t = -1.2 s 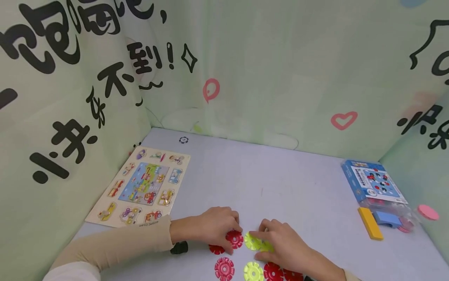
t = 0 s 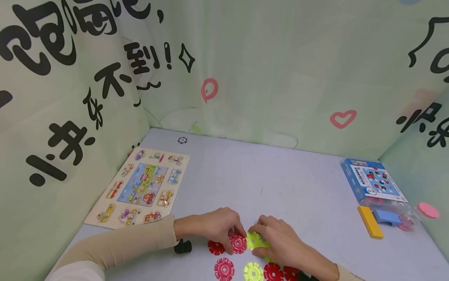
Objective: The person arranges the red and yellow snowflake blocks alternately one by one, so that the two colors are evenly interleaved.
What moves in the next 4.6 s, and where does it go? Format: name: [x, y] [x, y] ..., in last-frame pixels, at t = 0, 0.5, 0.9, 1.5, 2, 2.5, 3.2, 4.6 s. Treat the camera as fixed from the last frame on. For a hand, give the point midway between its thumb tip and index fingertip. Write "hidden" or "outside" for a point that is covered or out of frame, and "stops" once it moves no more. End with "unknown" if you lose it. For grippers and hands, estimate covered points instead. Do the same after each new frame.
red snowflake block: [238, 244] [237, 245] [234, 223] [197, 169] [197, 169] [197, 169] [197, 169] hidden
yellow snowflake block: [255, 241] [255, 241] [254, 240] [252, 242] [251, 242] [242, 199] [211, 171] [211, 171]
left hand: [247, 243] [247, 245] [241, 220] [206, 170] [205, 170] [205, 170] [205, 170] [217, 171]
right hand: [255, 241] [256, 242] [255, 241] [253, 243] [252, 244] [244, 200] [216, 172] [217, 243]

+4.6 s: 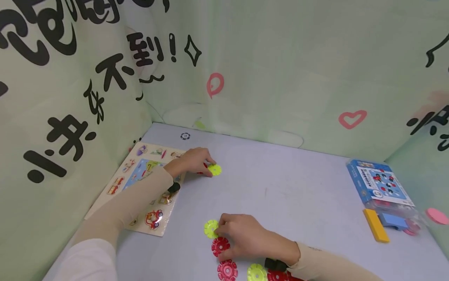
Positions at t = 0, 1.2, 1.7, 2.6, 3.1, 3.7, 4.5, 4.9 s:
red snowflake block: [220, 247] [220, 241] [219, 242] [232, 174] [228, 171] stops
yellow snowflake block: [212, 229] [212, 229] [212, 229] [212, 229] [212, 229] [212, 227] [220, 229] [239, 188]
left hand: [221, 169] [221, 170] [221, 170] [221, 170] [220, 169] [234, 172] stops
right hand: [221, 244] [226, 242] [222, 242] [238, 175] [233, 172] [215, 229] [223, 232] [241, 190]

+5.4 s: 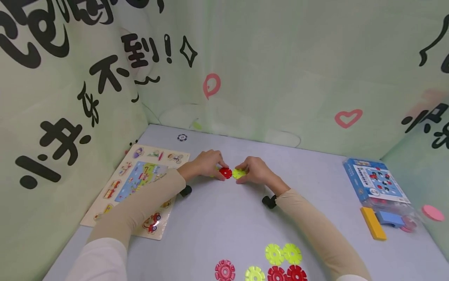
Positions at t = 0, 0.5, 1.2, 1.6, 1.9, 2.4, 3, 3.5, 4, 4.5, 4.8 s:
red snowflake block: [296, 274] [296, 274] [297, 276] [299, 276] [298, 278] [301, 246] [253, 177] stops
yellow snowflake block: [274, 254] [274, 254] [274, 254] [274, 254] [274, 254] [274, 254] [274, 254] [274, 254] [274, 254] [274, 244] [274, 244]
left hand: [233, 173] [242, 173] [245, 175] [245, 175] [245, 175] [245, 175] [245, 175] [246, 175] [257, 177] [261, 178] [261, 178]
right hand: [242, 174] [264, 209] [301, 278] [300, 276] [298, 278] [299, 243] [258, 177] [257, 177] [272, 235] [273, 245] [274, 247]

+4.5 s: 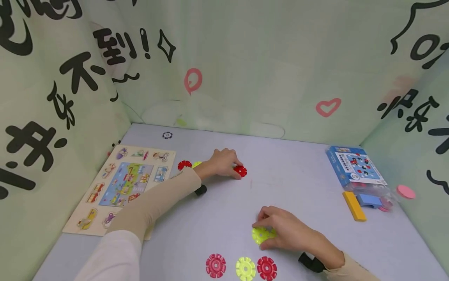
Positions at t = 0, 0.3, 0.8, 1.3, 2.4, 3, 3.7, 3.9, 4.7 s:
yellow snowflake block: [262, 234] [262, 234] [264, 236] [259, 179] [254, 174] stops
red snowflake block: [267, 268] [267, 268] [267, 268] [267, 268] [267, 268] [268, 270] [272, 277] [272, 276] [269, 208]
left hand: [248, 171] [248, 172] [247, 171] [248, 171] [257, 172] stops
right hand: [260, 235] [261, 237] [262, 240] [261, 181] [261, 239] [266, 271] [265, 280] [265, 278] unknown

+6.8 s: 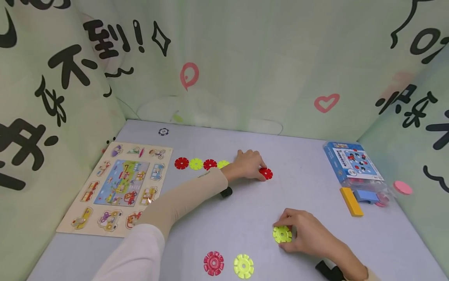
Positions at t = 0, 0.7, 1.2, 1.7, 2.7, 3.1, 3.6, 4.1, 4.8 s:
yellow snowflake block: [282, 233] [281, 175] stops
red snowflake block: [213, 263] [213, 263] [213, 263] [213, 263] [215, 267] [225, 254] [299, 178] [293, 177] [293, 178]
left hand: [271, 173] [271, 173] [271, 173] [281, 175] [281, 175] [281, 175] [281, 175] [281, 175] [288, 177]
right hand: [280, 234] [282, 176] [279, 180] [230, 248] [217, 268] [227, 256] [298, 179] [293, 178] [258, 247]

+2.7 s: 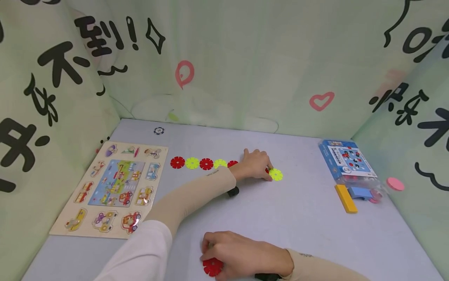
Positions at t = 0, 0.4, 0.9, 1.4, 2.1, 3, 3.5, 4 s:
red snowflake block: [213, 266] [222, 253] [295, 176] [290, 175] stops
yellow snowflake block: [241, 265] [241, 265] [241, 265] [241, 265] [241, 265] [249, 272] [281, 227] [305, 178]
left hand: [277, 173] [277, 174] [277, 173] [278, 173] [284, 175] [292, 175] stops
right hand: [214, 267] [224, 255] [294, 177] [290, 176] [254, 245] [244, 272] [280, 226] [306, 178]

